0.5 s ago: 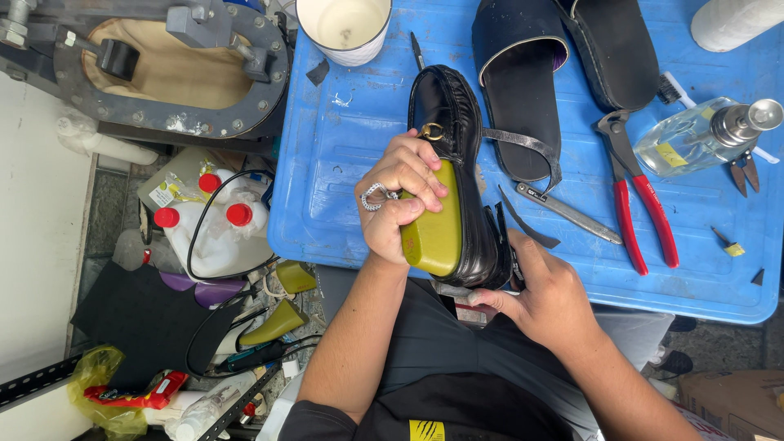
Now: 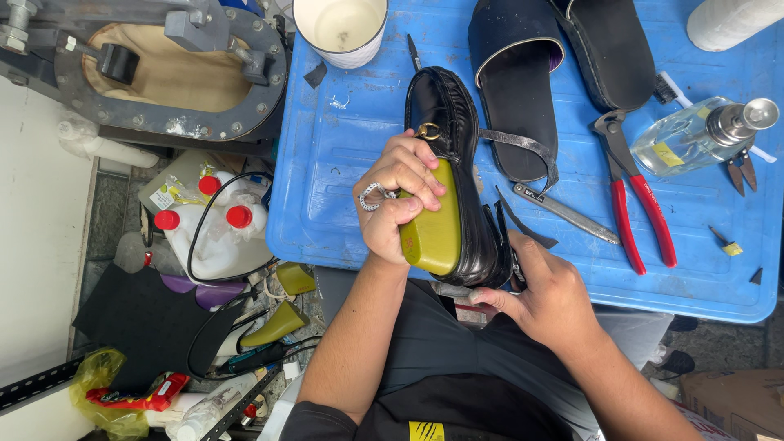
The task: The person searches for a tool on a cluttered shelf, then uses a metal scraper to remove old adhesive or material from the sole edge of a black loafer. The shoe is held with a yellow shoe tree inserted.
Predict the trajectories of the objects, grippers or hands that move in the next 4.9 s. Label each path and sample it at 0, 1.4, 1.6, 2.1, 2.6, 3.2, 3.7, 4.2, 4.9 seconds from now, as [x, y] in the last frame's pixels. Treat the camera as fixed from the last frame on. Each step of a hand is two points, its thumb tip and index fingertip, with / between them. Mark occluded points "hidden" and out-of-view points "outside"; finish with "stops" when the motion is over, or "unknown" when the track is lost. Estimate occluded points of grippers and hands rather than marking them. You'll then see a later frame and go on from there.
black loafer with yellow shoe tree: [450, 181] [452, 185] [453, 185] [454, 186] [454, 185] [453, 202] [456, 205] [464, 205] [462, 209]
metal scraper: [516, 279] [523, 277] [523, 277] [524, 276] [523, 274] [525, 279] [530, 275] [533, 277] [529, 281]
left hand: [411, 204]/[429, 202] [424, 194]/[439, 193] [425, 194]/[441, 193] [426, 194]/[441, 193] [426, 193]/[442, 192] [441, 196]/[445, 201] [446, 178]/[440, 189] [447, 180]/[441, 189] [449, 171]/[442, 186]
right hand: [473, 302]/[511, 234] [476, 286]/[520, 224] [477, 288]/[518, 228] [477, 290]/[520, 233] [478, 285]/[520, 234] [485, 288]/[518, 227] [489, 287]/[525, 226] [490, 290]/[523, 231] [475, 296]/[537, 230]

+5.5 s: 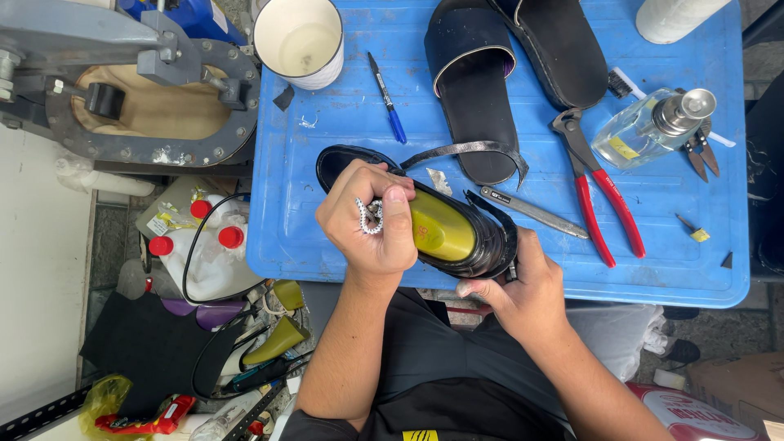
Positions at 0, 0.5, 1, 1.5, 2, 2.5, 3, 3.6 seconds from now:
black loafer with yellow shoe tree: [416, 212] [415, 212] [412, 212] [407, 221] [397, 227] [396, 226] [394, 224] [391, 235]
metal scraper: [511, 272] [515, 265] [514, 264] [507, 267] [498, 265] [497, 264] [496, 258] [493, 252]
left hand: [400, 182]/[399, 196] [392, 181]/[393, 196] [388, 179]/[391, 194] [380, 173]/[387, 192] [380, 177]/[379, 205] [381, 178]/[380, 204] [431, 211]/[389, 193] [431, 263]/[380, 213]
right hand: [457, 288]/[502, 234] [488, 271]/[495, 229] [484, 270]/[497, 229] [482, 275]/[498, 226] [474, 267]/[485, 228] [473, 269]/[481, 234] [474, 259]/[481, 230] [474, 256]/[477, 225]

